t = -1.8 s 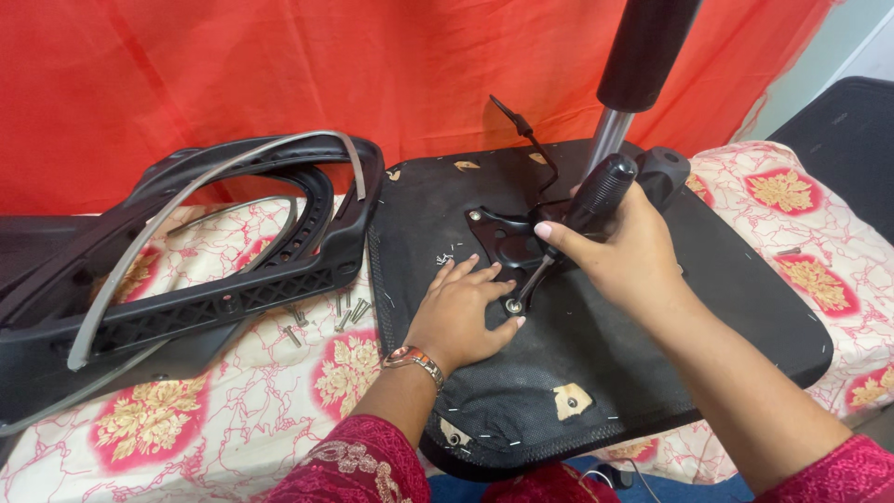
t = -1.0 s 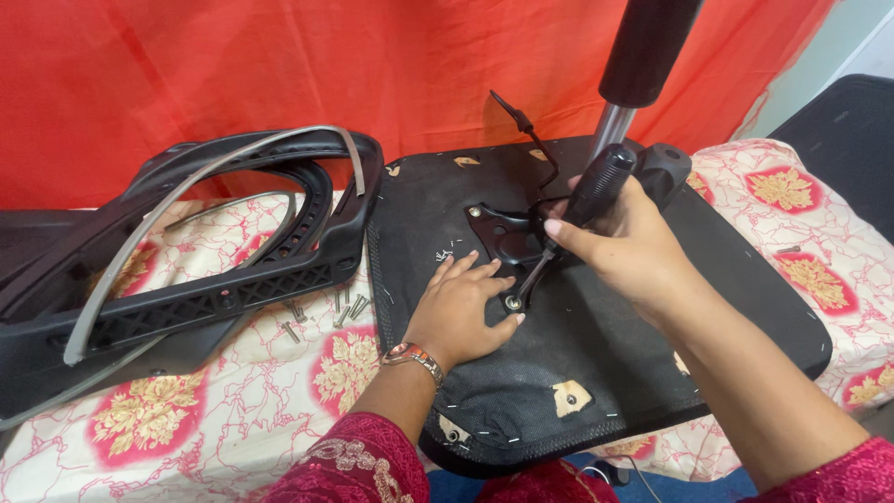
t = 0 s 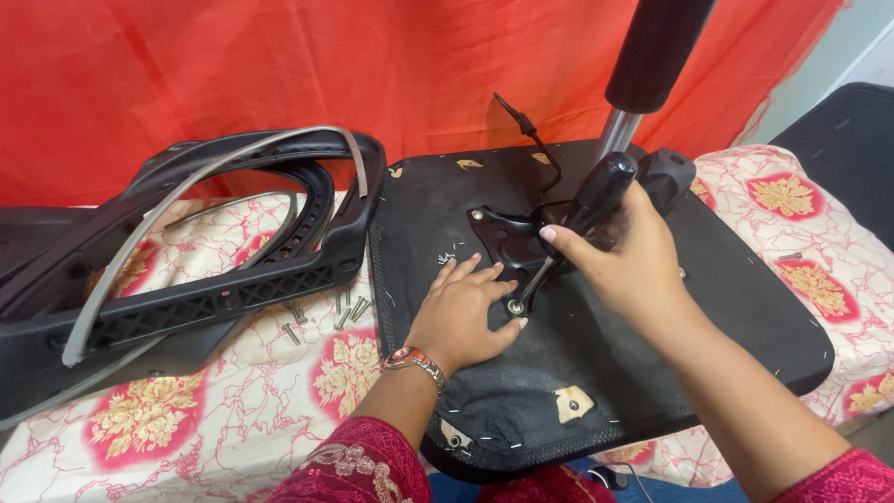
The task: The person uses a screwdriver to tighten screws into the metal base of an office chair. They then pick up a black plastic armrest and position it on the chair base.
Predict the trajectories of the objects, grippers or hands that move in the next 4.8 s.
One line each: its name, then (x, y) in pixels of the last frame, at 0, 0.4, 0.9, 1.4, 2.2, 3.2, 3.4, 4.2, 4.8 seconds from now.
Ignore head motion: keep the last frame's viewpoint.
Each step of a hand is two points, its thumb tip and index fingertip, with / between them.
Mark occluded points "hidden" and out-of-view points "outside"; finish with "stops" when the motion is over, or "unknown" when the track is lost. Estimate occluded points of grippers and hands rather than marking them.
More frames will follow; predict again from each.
black-handled screwdriver: (581, 219) (581, 216) (686, 200) (735, 193) (755, 183) (744, 180) (724, 182) (720, 181) (735, 180)
left hand: (520, 324)/(514, 284) (520, 323)/(514, 283) (473, 262)/(456, 228) (593, 271)/(586, 237) (633, 260)/(587, 199) (661, 282)/(654, 273) stops
right hand: (556, 234)/(587, 196) (555, 236)/(588, 202) (672, 190)/(702, 176) (724, 184)/(751, 169) (750, 175)/(759, 167) (727, 186)/(742, 156) (702, 197)/(735, 160) (702, 203)/(727, 163) (720, 200)/(715, 161)

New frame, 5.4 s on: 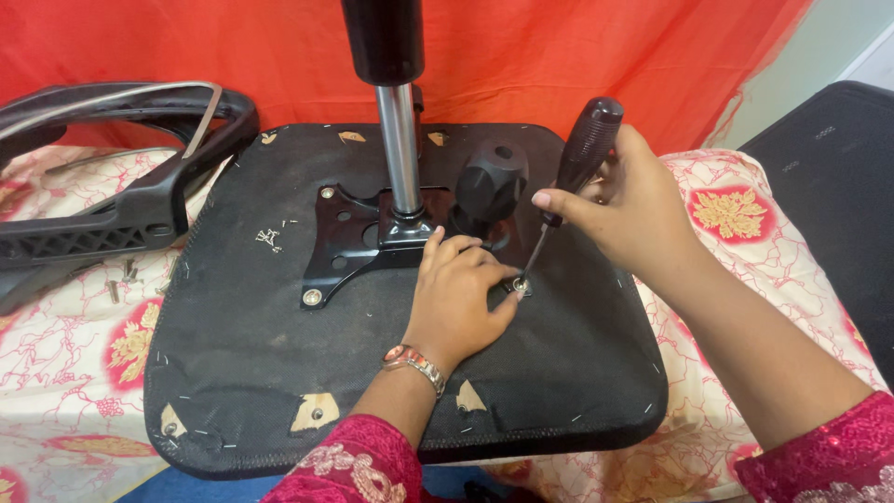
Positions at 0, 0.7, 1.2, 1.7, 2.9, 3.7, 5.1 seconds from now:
black-handled screwdriver: (571, 180) (535, 180) (549, 179) (541, 179) (553, 186) (538, 184) (586, 69)
left hand: (522, 292)/(512, 275) (552, 202)/(547, 184) (551, 210)/(534, 186) (554, 208)/(531, 187) (553, 213)/(542, 177) (546, 220)/(534, 196) (555, 102)/(552, 69)
right hand: (543, 198)/(578, 154) (538, 172)/(554, 119) (526, 181)/(556, 134) (525, 176)/(539, 134) (537, 195)/(534, 127) (524, 203)/(561, 153) (577, 80)/(581, 38)

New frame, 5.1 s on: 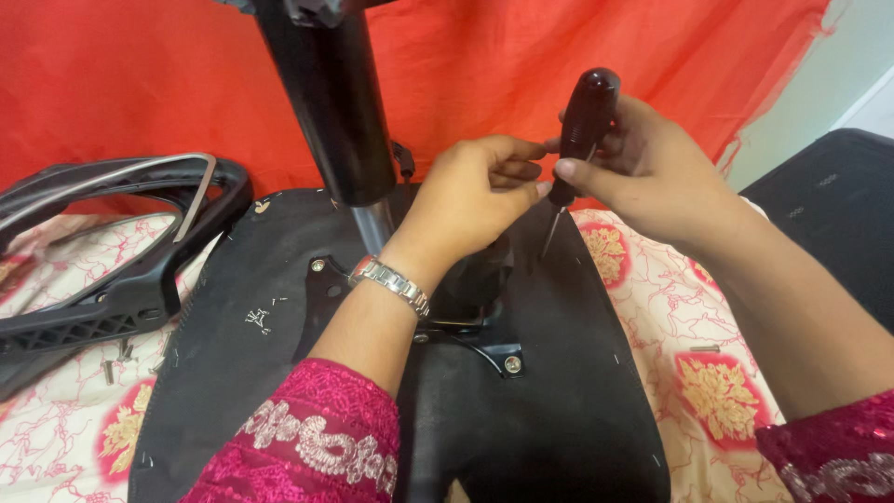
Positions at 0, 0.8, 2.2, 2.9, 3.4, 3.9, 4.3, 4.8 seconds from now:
black-handled screwdriver: (574, 154) (518, 159) (512, 157) (496, 152) (506, 154) (505, 149) (513, 157) (513, 155)
left hand: (543, 189)/(538, 152) (515, 178)/(504, 167) (516, 182)/(489, 162) (508, 182)/(481, 165) (516, 184)/(483, 172) (511, 177)/(489, 164) (509, 183)/(489, 163) (516, 188)/(489, 179)
right hand: (565, 167)/(566, 122) (510, 170)/(516, 140) (495, 166)/(499, 118) (500, 175)/(504, 131) (493, 173)/(499, 142) (502, 169)/(491, 126) (502, 179)/(502, 150) (512, 170)/(503, 130)

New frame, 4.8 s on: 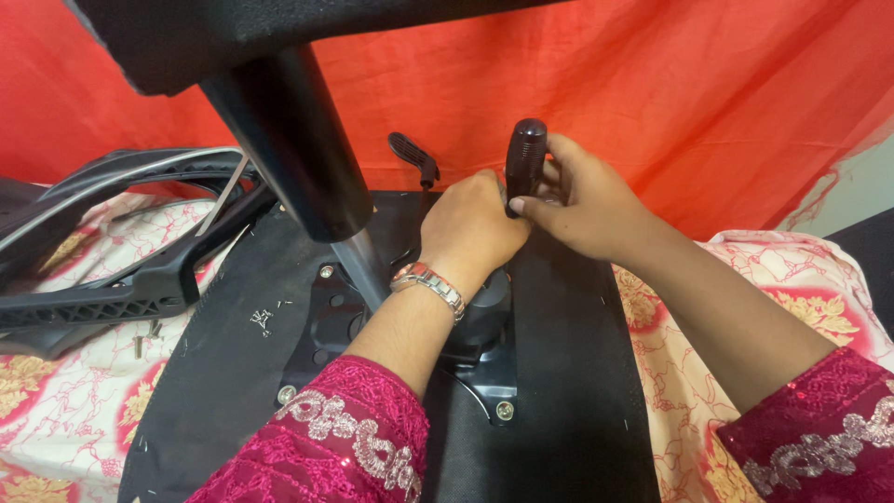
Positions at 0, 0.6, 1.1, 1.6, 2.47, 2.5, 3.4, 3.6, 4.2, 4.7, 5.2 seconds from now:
right hand: (511, 206)/(510, 157) (513, 213)/(531, 184) (519, 206)/(508, 166) (513, 214)/(508, 164) (500, 212)/(515, 177) (500, 212)/(519, 183) (509, 217)/(525, 172) (493, 216)/(490, 158) (498, 216)/(521, 183) (501, 216)/(496, 165) (500, 219)/(494, 174)

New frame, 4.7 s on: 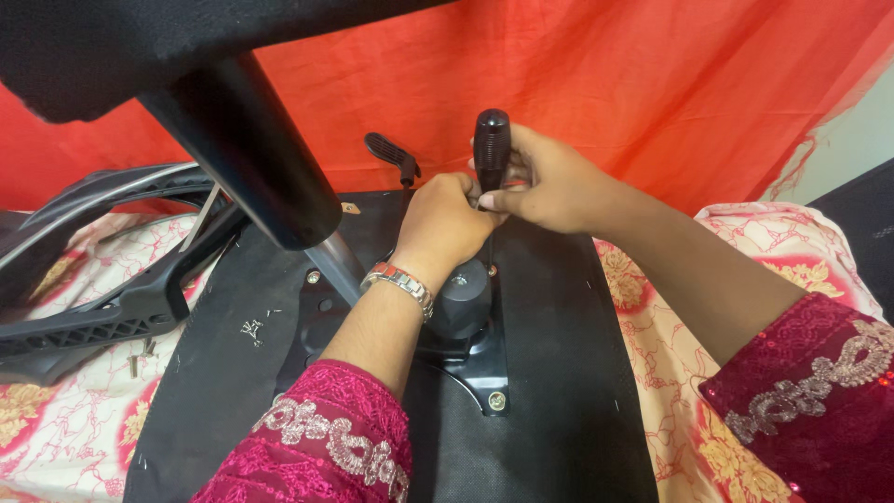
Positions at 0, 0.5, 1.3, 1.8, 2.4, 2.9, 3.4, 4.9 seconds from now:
right hand: (479, 204)/(471, 154) (479, 207)/(469, 164) (474, 197)/(476, 141) (488, 203)/(518, 167) (485, 191)/(486, 137) (480, 204)/(517, 161) (482, 197)/(474, 146) (473, 197)/(480, 161)

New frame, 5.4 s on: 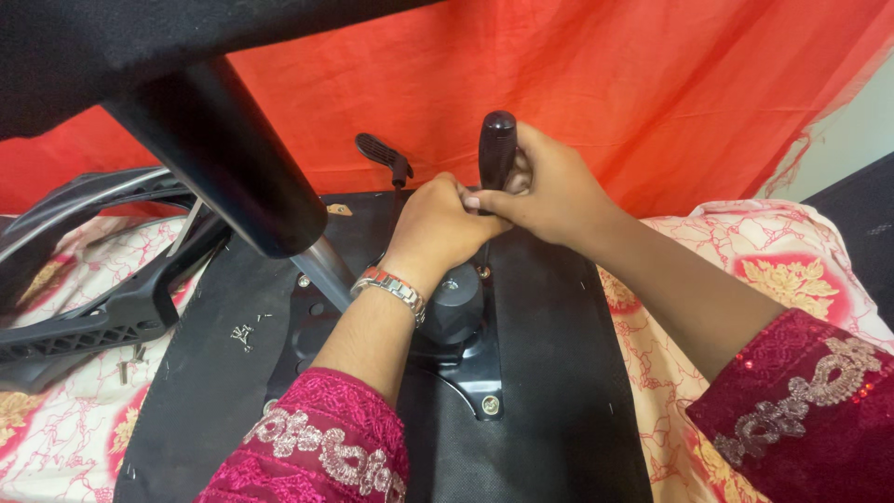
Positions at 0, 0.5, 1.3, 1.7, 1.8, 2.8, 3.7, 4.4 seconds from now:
right hand: (472, 205)/(496, 169) (476, 210)/(502, 166) (486, 210)/(475, 158) (482, 207)/(505, 158) (471, 205)/(480, 155) (471, 206)/(475, 154) (476, 214)/(496, 157) (483, 214)/(501, 167)

